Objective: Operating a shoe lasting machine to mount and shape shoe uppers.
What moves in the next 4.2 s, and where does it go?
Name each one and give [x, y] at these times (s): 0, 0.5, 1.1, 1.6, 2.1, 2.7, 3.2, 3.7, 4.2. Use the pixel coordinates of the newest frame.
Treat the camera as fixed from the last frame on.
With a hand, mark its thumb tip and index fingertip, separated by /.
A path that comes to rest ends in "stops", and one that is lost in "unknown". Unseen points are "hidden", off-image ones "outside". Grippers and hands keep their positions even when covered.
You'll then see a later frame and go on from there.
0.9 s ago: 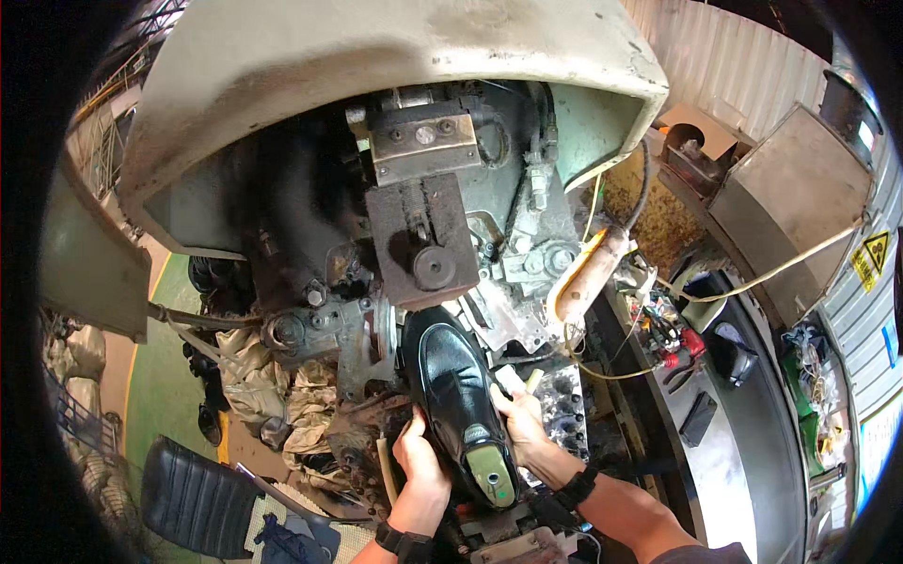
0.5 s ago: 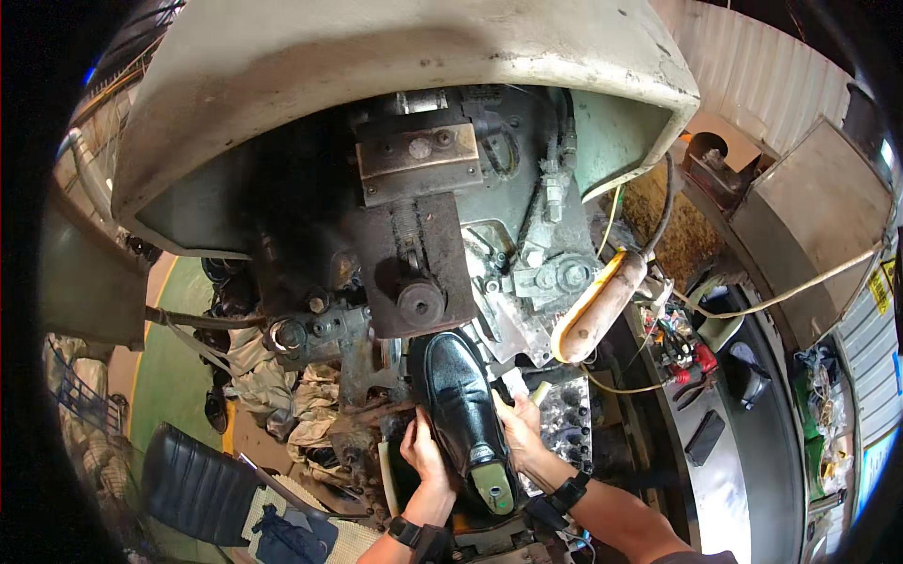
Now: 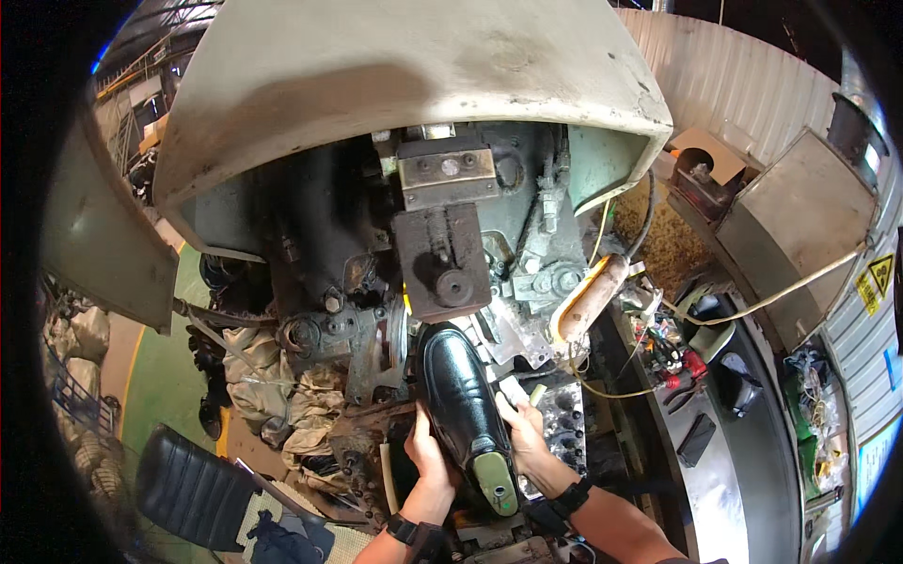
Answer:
small white block: [514, 391] [516, 396] [512, 385] [533, 388] [633, 399] [593, 405] [564, 403] [531, 400] [598, 420]
left hand: [419, 402]/[440, 401] [419, 405]/[441, 408] [418, 402]/[440, 403] [400, 415]/[408, 414] [371, 527]/[368, 525] [383, 487]/[375, 475] [425, 415]/[444, 398] [442, 474]/[432, 473] [442, 540]/[433, 511]
right hand: [499, 395]/[498, 389] [497, 402]/[498, 397] [492, 391]/[493, 387] [522, 394]/[517, 392] [600, 409]/[613, 399] [576, 421]/[571, 418] [509, 398]/[483, 393] [515, 414]/[508, 418] [576, 447]/[570, 446]

